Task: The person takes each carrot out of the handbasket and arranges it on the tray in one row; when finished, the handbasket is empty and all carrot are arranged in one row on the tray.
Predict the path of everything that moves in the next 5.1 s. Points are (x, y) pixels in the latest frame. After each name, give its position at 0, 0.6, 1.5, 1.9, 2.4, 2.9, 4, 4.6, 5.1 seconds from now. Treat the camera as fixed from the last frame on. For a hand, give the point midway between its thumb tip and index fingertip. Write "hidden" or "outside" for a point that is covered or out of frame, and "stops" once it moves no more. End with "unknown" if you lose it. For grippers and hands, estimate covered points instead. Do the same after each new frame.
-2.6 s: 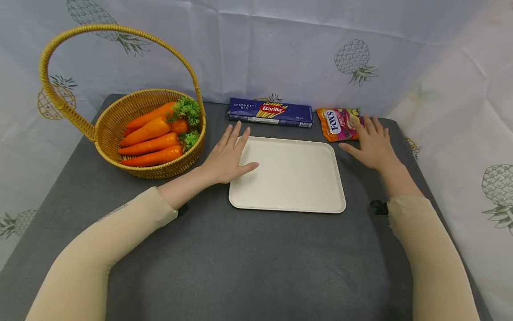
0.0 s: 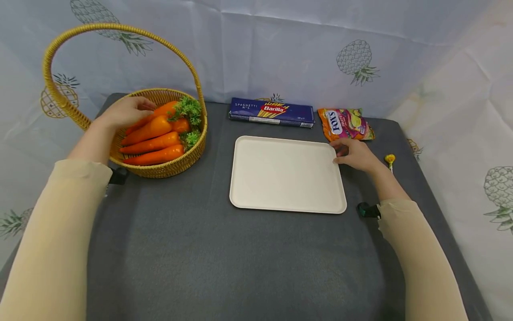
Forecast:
orange carrot with green top: (159, 112) (159, 111) (160, 111) (159, 109) (154, 107) (158, 115) (180, 134) (192, 137) (204, 145)
left hand: (150, 106) (151, 109) (153, 108) (151, 106) (150, 97) (160, 103) (177, 119) (191, 124) (206, 129)

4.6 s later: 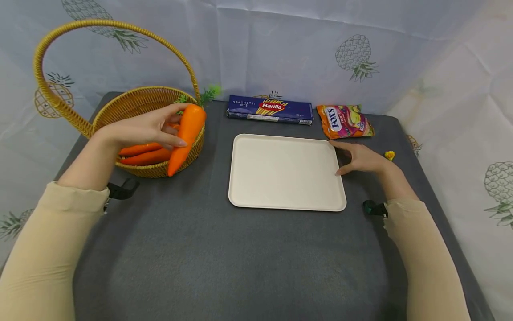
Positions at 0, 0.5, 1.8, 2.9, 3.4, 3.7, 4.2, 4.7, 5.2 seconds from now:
orange carrot with green top: (186, 137) (200, 143) (242, 157) (303, 164) (312, 163) (316, 163) (323, 168) stops
left hand: (188, 123) (203, 128) (243, 145) (306, 152) (313, 152) (316, 153) (325, 158) stops

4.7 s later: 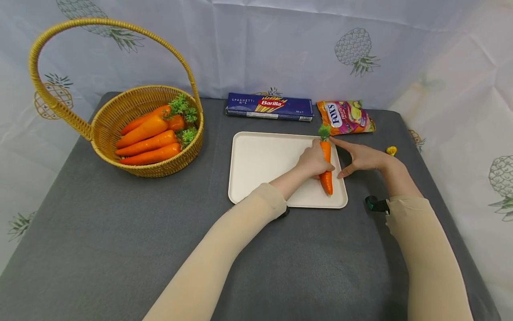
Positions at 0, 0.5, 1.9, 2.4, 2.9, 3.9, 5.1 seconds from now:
left hand: (328, 153) (327, 153) (317, 126) (311, 115) (274, 101) (174, 82) (139, 94)

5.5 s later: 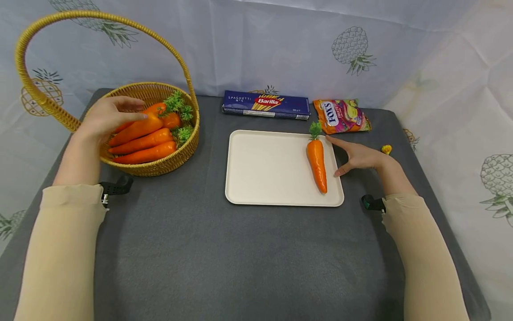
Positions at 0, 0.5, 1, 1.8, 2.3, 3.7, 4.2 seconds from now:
orange carrot with green top: (139, 129) (139, 128) (140, 127) (148, 116) (169, 117) (229, 135) (244, 147)
left hand: (144, 106) (146, 116) (145, 119) (154, 108) (179, 110) (235, 122) (247, 134)

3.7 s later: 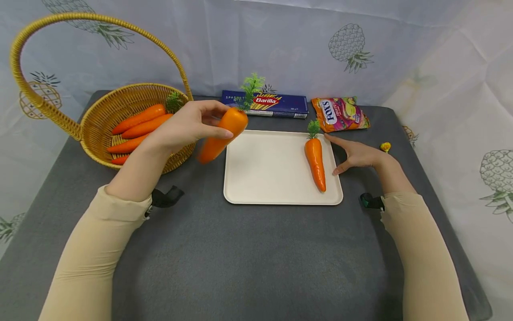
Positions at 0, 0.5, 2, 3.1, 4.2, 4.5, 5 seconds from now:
orange carrot with green top: (223, 135) (240, 147) (271, 168) (281, 170) (291, 166) (299, 167) (302, 165)
left hand: (232, 122) (244, 133) (272, 152) (282, 154) (292, 152) (300, 154) (301, 152)

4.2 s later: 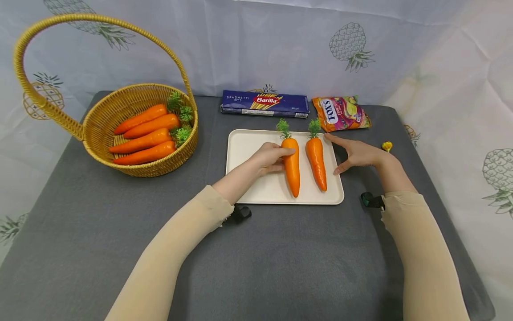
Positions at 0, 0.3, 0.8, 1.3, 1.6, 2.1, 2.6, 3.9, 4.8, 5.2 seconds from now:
orange carrot with green top: (292, 166) (299, 167) (302, 165) (303, 167) (305, 167) (304, 167) (303, 166) stops
left hand: (293, 152) (300, 154) (301, 152) (303, 153) (304, 154) (303, 154) (302, 155) (293, 127) (237, 95) (219, 95)

